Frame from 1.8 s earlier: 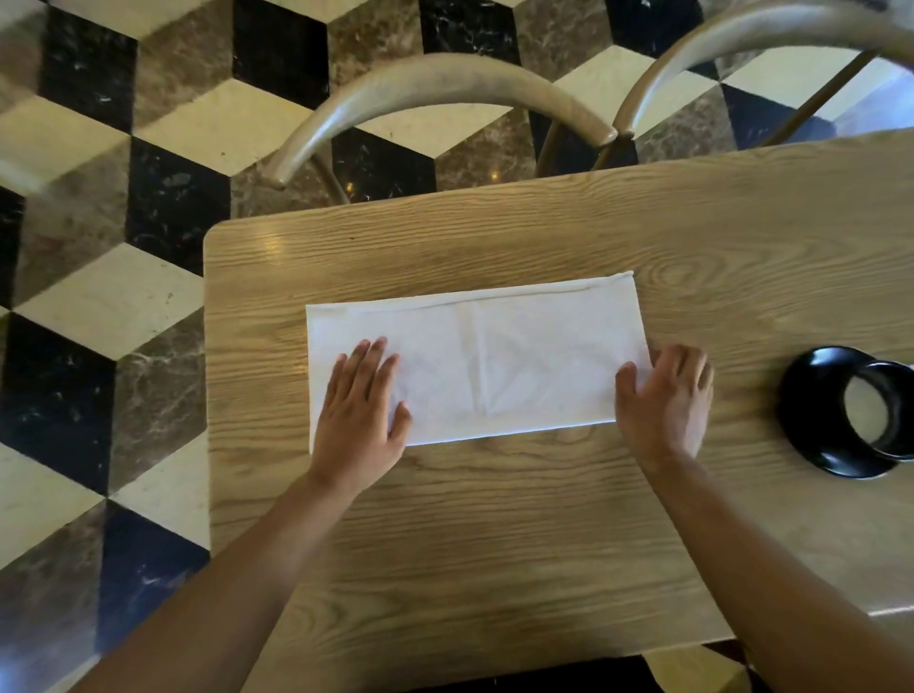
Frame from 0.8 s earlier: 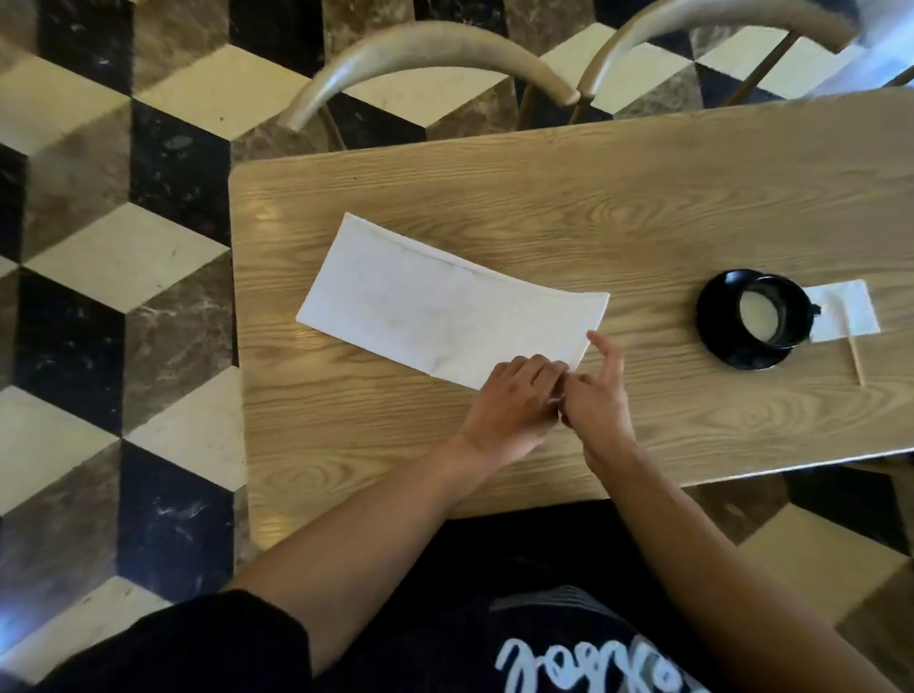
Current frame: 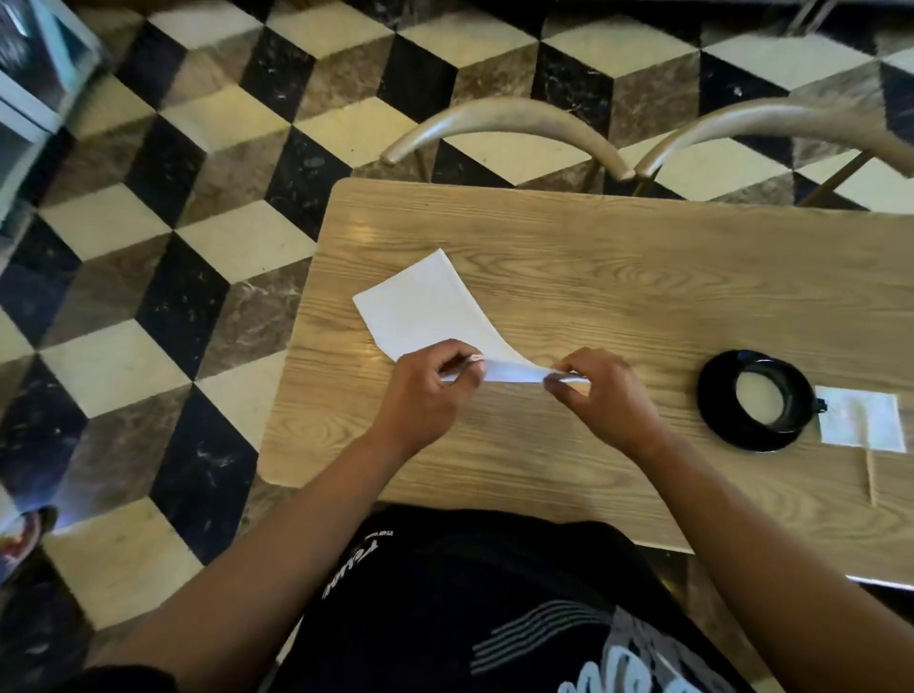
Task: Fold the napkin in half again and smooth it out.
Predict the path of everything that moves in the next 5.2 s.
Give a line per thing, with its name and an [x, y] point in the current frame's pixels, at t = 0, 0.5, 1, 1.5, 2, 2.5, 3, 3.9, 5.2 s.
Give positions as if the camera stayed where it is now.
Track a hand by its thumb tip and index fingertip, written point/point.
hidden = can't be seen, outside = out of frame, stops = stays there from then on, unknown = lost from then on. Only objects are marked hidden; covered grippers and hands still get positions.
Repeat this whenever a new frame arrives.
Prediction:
white cloth napkin: [446, 323] [476, 208] outside [472, 292] [462, 363] [470, 345] stops
left hand: [476, 364]/[478, 368] [446, 101]/[432, 134] outside [413, 315]/[417, 317] [408, 375]/[408, 387] [423, 310]/[417, 315] [428, 289]/[424, 297] [428, 287]/[424, 293] [431, 326]/[428, 289]
right hand: [547, 381]/[550, 380] [572, 146]/[582, 149] outside [546, 330]/[557, 332] [523, 411]/[522, 410] [527, 324]/[526, 324] [518, 303]/[523, 306] [524, 289]/[532, 295] [452, 326]/[476, 292]

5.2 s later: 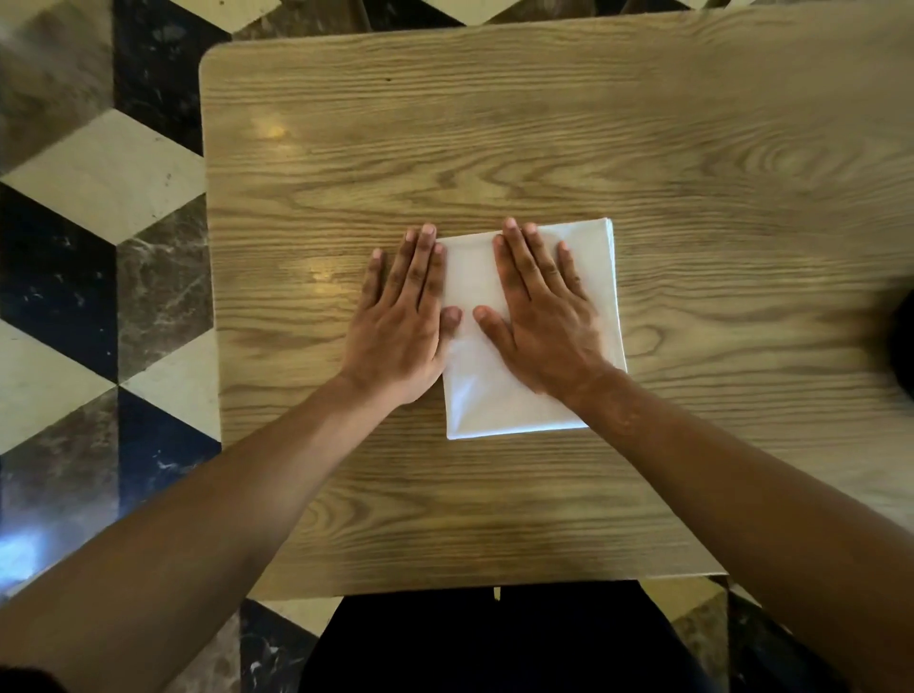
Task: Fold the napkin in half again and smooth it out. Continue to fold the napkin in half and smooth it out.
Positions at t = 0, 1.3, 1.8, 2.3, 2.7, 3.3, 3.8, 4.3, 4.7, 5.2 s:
left hand: [447, 308]/[428, 245] [532, 371]/[493, 304] [497, 358]/[459, 301] [494, 361]/[456, 302] [487, 309]/[446, 248] [494, 313]/[446, 248] [483, 439]/[466, 398] [459, 438]/[450, 422] [458, 433]/[455, 419] [441, 385]/[444, 381]
right hand: [484, 305]/[513, 236] [548, 364]/[579, 296] [520, 350]/[541, 284] [512, 360]/[535, 294] [521, 295]/[552, 228] [524, 294]/[554, 227] [560, 432]/[562, 375] [592, 432]/[586, 396] [603, 431]/[584, 398] [595, 411]/[587, 396]

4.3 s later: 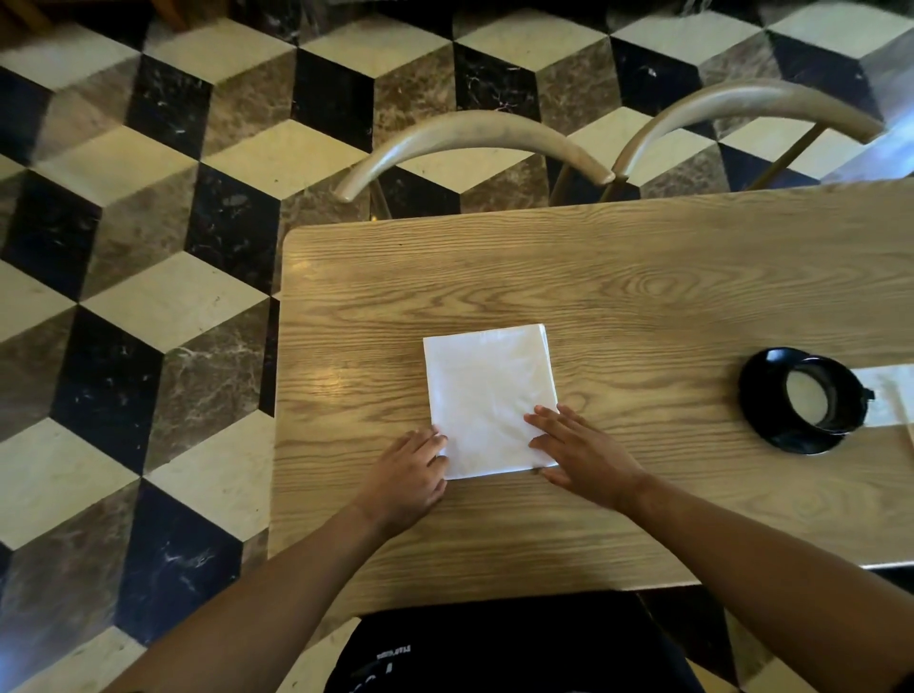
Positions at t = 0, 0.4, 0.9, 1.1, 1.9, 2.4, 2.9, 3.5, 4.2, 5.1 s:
white cloth napkin: [491, 400] [492, 398] [483, 394] [482, 392] stops
left hand: [445, 475]/[439, 466] [445, 470]/[443, 464] [431, 428]/[434, 430] [421, 419]/[424, 429] [418, 371]/[413, 381] [418, 364]/[413, 363] [418, 366]/[413, 365] [416, 376]/[402, 356] [444, 389]/[436, 351] [453, 396]/[436, 348]
right hand: [546, 474]/[538, 447] [553, 473]/[537, 448] [540, 451]/[536, 443] [535, 440]/[533, 420] [536, 374]/[546, 387] [533, 356]/[541, 373] [532, 357]/[541, 372] [519, 359]/[530, 350] [453, 383]/[467, 346] [504, 382]/[527, 336]

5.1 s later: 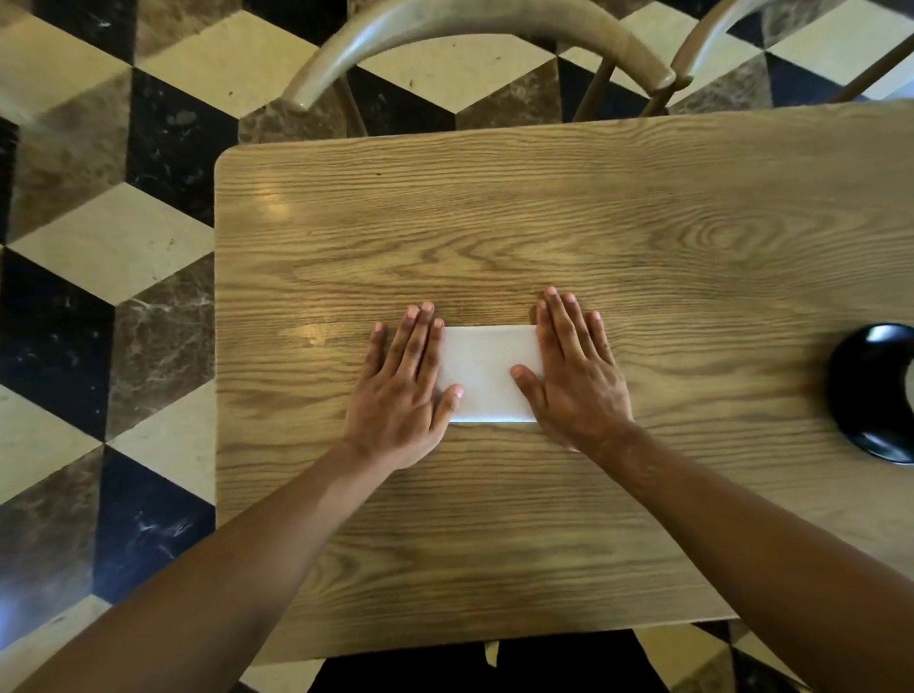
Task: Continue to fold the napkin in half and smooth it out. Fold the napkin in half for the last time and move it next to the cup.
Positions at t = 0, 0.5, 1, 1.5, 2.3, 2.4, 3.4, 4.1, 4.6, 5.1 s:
white cloth napkin: [493, 374] [493, 374] [493, 374] [493, 374] [493, 374] [493, 374] [491, 373] [480, 366] [525, 296] [529, 387]
left hand: [452, 384]/[430, 320] [543, 444]/[504, 330] [543, 420]/[501, 322] [445, 413]/[398, 324] [491, 405]/[441, 320] [464, 404]/[418, 323] [515, 451]/[518, 428] [498, 395]/[568, 328] [485, 264]/[483, 246] [475, 445]/[499, 416]
right hand: [519, 365]/[551, 304] [537, 378]/[550, 304] [546, 370]/[551, 313] [547, 369]/[552, 311] [556, 367]/[561, 312] [555, 366]/[560, 312] [569, 406]/[581, 403] [534, 384]/[534, 386] [574, 284]/[565, 267] [568, 449]/[559, 404]

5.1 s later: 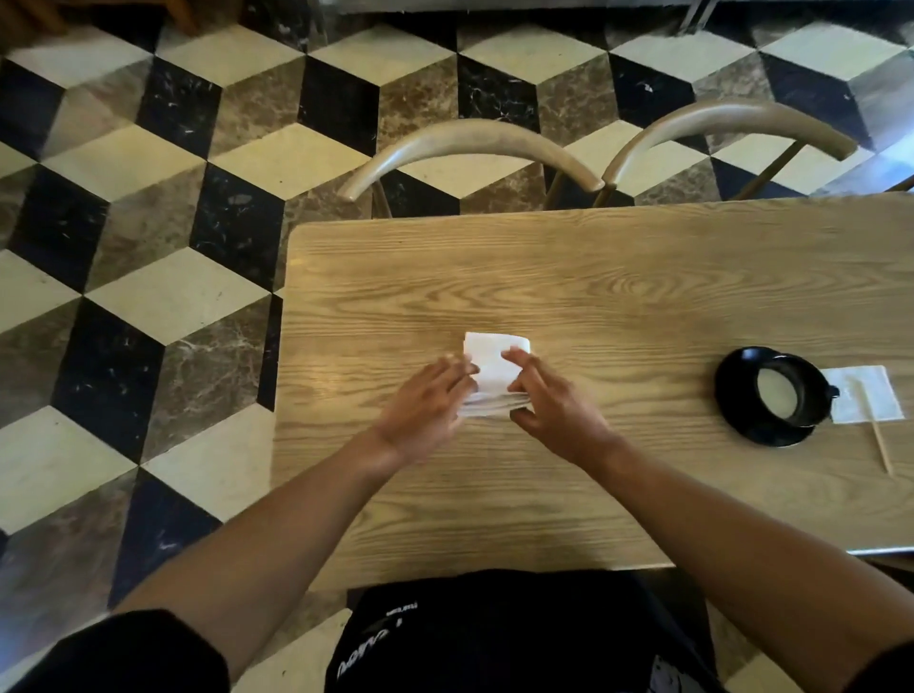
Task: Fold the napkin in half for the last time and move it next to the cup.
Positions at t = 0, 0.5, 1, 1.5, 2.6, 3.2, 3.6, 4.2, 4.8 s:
white cloth napkin: [494, 374] [488, 435] [488, 416] [490, 403] stops
left hand: [458, 416]/[474, 393] [469, 479]/[478, 469] [471, 449]/[462, 443] [472, 402]/[465, 402] [445, 377]/[456, 380] [460, 374]/[452, 378] [462, 371]/[452, 376] [464, 377]/[461, 362] [496, 429]/[456, 361]
right hand: [522, 421]/[515, 389] [516, 514]/[511, 484] [512, 449]/[515, 434] [503, 397]/[515, 401] [494, 380]/[515, 379] [488, 376]/[507, 371] [502, 371]/[508, 369] [508, 370]/[510, 367] [509, 367]/[515, 347]

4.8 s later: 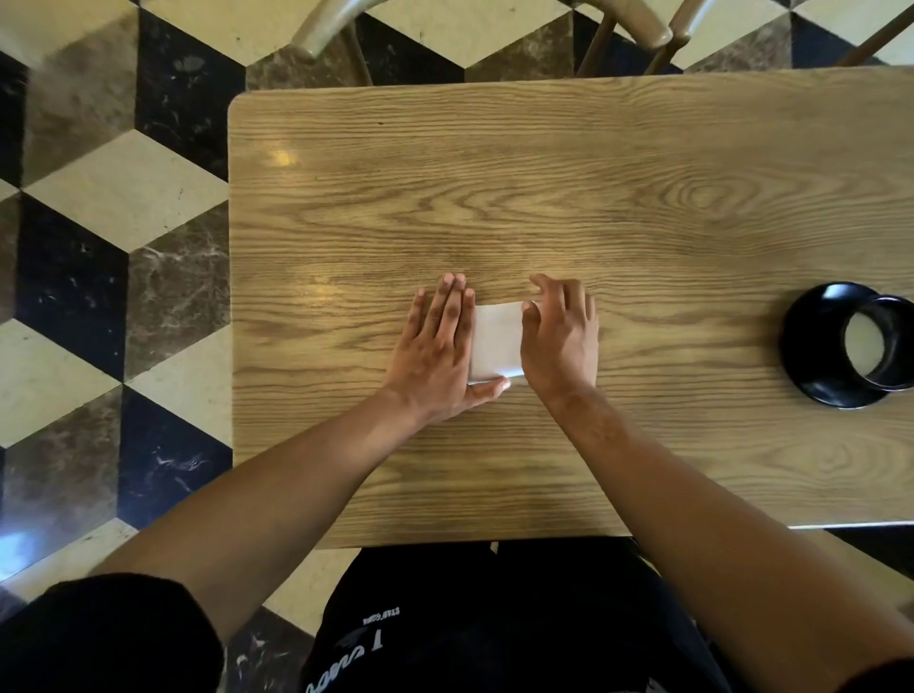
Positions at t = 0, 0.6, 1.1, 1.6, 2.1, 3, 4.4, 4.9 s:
left hand: [504, 380]/[457, 293] [500, 387]/[455, 292] [504, 385]/[455, 291] [493, 398]/[461, 309] [493, 399]/[459, 310] [401, 363]/[362, 304] stops
right hand: [524, 304]/[533, 278] [500, 346]/[522, 281] [496, 340]/[523, 277] [471, 343]/[492, 291] [479, 341]/[490, 289] [445, 338]/[453, 283] [466, 328]/[491, 271] [477, 327]/[501, 275]

